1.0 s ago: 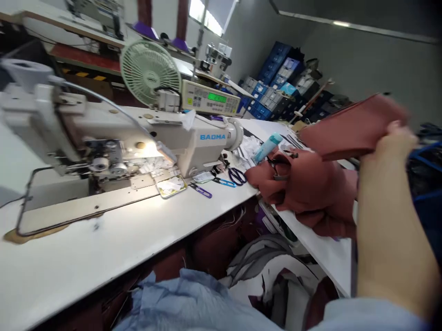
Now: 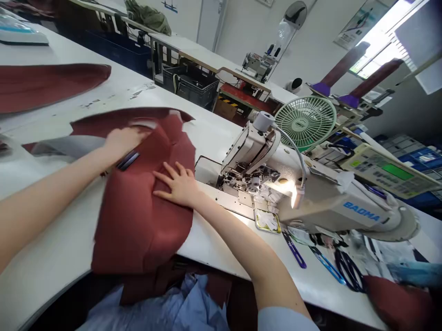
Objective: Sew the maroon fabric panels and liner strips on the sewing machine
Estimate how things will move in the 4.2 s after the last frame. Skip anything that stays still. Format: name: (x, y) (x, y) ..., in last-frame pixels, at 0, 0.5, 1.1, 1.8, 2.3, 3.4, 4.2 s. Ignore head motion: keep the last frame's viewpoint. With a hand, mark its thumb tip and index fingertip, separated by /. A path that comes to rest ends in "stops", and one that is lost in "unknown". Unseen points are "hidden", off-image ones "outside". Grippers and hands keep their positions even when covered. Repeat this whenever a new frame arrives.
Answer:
maroon and grey curved fabric strip: (69, 140) (128, 142) (131, 153) (141, 155) (144, 160) (150, 161) (157, 160)
maroon cover panel with black clip: (145, 202) (112, 246) (146, 229) (156, 230) (158, 236) (164, 237) (168, 226)
left hand: (145, 132)/(143, 128) (186, 185)/(204, 181) (203, 188)/(214, 180) (205, 191)/(217, 188) (207, 194)/(220, 190) (204, 194)/(217, 193) (216, 190)/(215, 194)
right hand: (153, 196)/(154, 175) (150, 225)/(157, 198) (200, 216)/(194, 203) (201, 219)/(195, 205) (208, 220)/(201, 208) (211, 221)/(210, 215) (215, 217)/(210, 212)

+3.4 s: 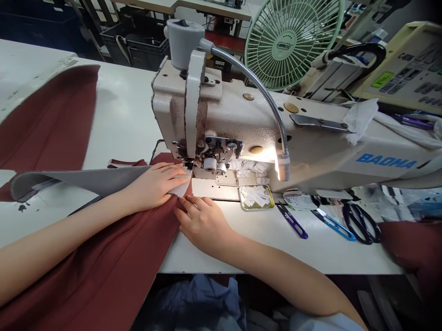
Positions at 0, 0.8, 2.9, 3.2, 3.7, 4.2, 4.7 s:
maroon and grey curved fabric strip: (45, 177) (50, 172) hidden (69, 159) (22, 197) (14, 202) (28, 202)
maroon cover panel with black clip: (107, 267) (107, 252) (103, 238) (106, 233) (70, 270) (77, 273) (85, 268)
small white tag: hidden hidden hidden hidden (237, 174) (188, 184) (185, 182)
left hand: (168, 187)/(187, 181) (180, 180)/(184, 182) unknown
right hand: (179, 220)/(179, 212) (182, 215)/(179, 207) (168, 199)/(172, 176) (209, 188)/(207, 184) (237, 179)/(237, 183) (193, 189)/(190, 189) (191, 186)/(187, 179)

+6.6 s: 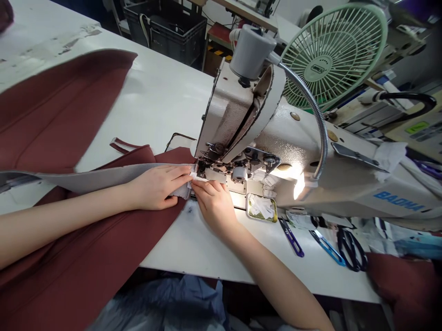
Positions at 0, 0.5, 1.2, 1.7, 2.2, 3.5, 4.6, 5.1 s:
maroon and grey curved fabric strip: (40, 173) (50, 165) (49, 162) (72, 140) (78, 136) outside outside outside
maroon cover panel with black clip: (93, 257) (99, 245) (96, 253) (97, 224) (91, 226) (82, 95) (107, 108) (107, 108)
left hand: (177, 191)/(193, 178) (189, 185)/(201, 173) (186, 202)/(199, 183) (188, 187)/(200, 172) (187, 187)/(199, 174) (13, 244)/(22, 251) unknown
right hand: (196, 191)/(190, 184) (205, 185)/(200, 176) (201, 191)/(197, 189) (204, 185)/(201, 174) (203, 185)/(201, 174) (125, 182)/(122, 171) (169, 167)/(149, 153) (170, 169)/(148, 155)

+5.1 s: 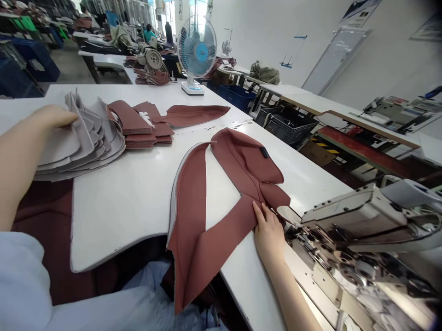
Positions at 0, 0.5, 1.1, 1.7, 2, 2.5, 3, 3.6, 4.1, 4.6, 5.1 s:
maroon cover panel with black clip: (247, 165) (247, 165) (246, 166) (244, 163) (251, 170) (253, 173) (253, 175) (255, 175) (259, 176) (263, 177) (275, 181)
wide grey-backed fabric panel: (59, 138) (200, 200) (191, 237) (192, 247) (203, 249) (210, 246) (213, 253) (215, 255) (221, 253) (227, 251) (240, 250)
left hand: (89, 111)/(69, 122) (201, 217)/(214, 222) (267, 226)/(263, 224) (269, 212)/(273, 213) (277, 231)/(280, 237) (278, 236)/(280, 239) (284, 239)/(287, 243) (286, 238)/(283, 242) (283, 242)/(289, 249) (276, 250)/(290, 250) (269, 261)/(277, 261)
right hand: (265, 223)/(255, 204) (258, 229)/(251, 214) (253, 239)/(252, 230) (261, 239)/(259, 228) (265, 254)/(263, 251) (265, 259)/(262, 252) (275, 265)/(270, 256) (271, 264)/(269, 257) (268, 272)/(265, 262) (262, 277)/(261, 267) (257, 297)/(252, 293)

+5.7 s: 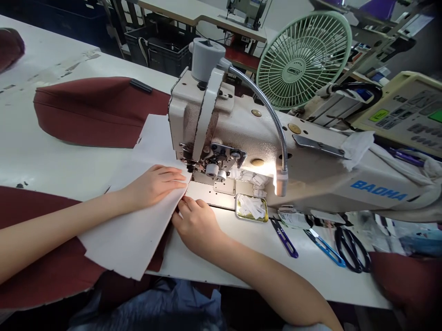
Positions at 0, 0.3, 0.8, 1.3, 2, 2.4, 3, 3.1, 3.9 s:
wide grey-backed fabric panel: (138, 198) (140, 197) (140, 200) (140, 196) (141, 196) (145, 186) (141, 177) (144, 175) (154, 154)
white fabric label: hidden hidden (305, 226) (223, 211) (182, 190) (186, 177) hidden hidden hidden
left hand: (174, 186)/(186, 187) (173, 187)/(186, 188) (173, 188)/(185, 188) (172, 186)/(184, 187) (172, 186)/(187, 182) (177, 176)/(186, 175) (144, 238)/(173, 207) (147, 231)/(176, 212) (172, 201)/(185, 196)
right hand: (177, 216)/(177, 216) (191, 225)/(186, 212) (302, 229)/(296, 222) (233, 218)/(229, 219) (182, 208)/(178, 196) (185, 198)/(180, 187) (164, 242)/(167, 237) (166, 240)/(167, 244) (180, 214)/(176, 210)

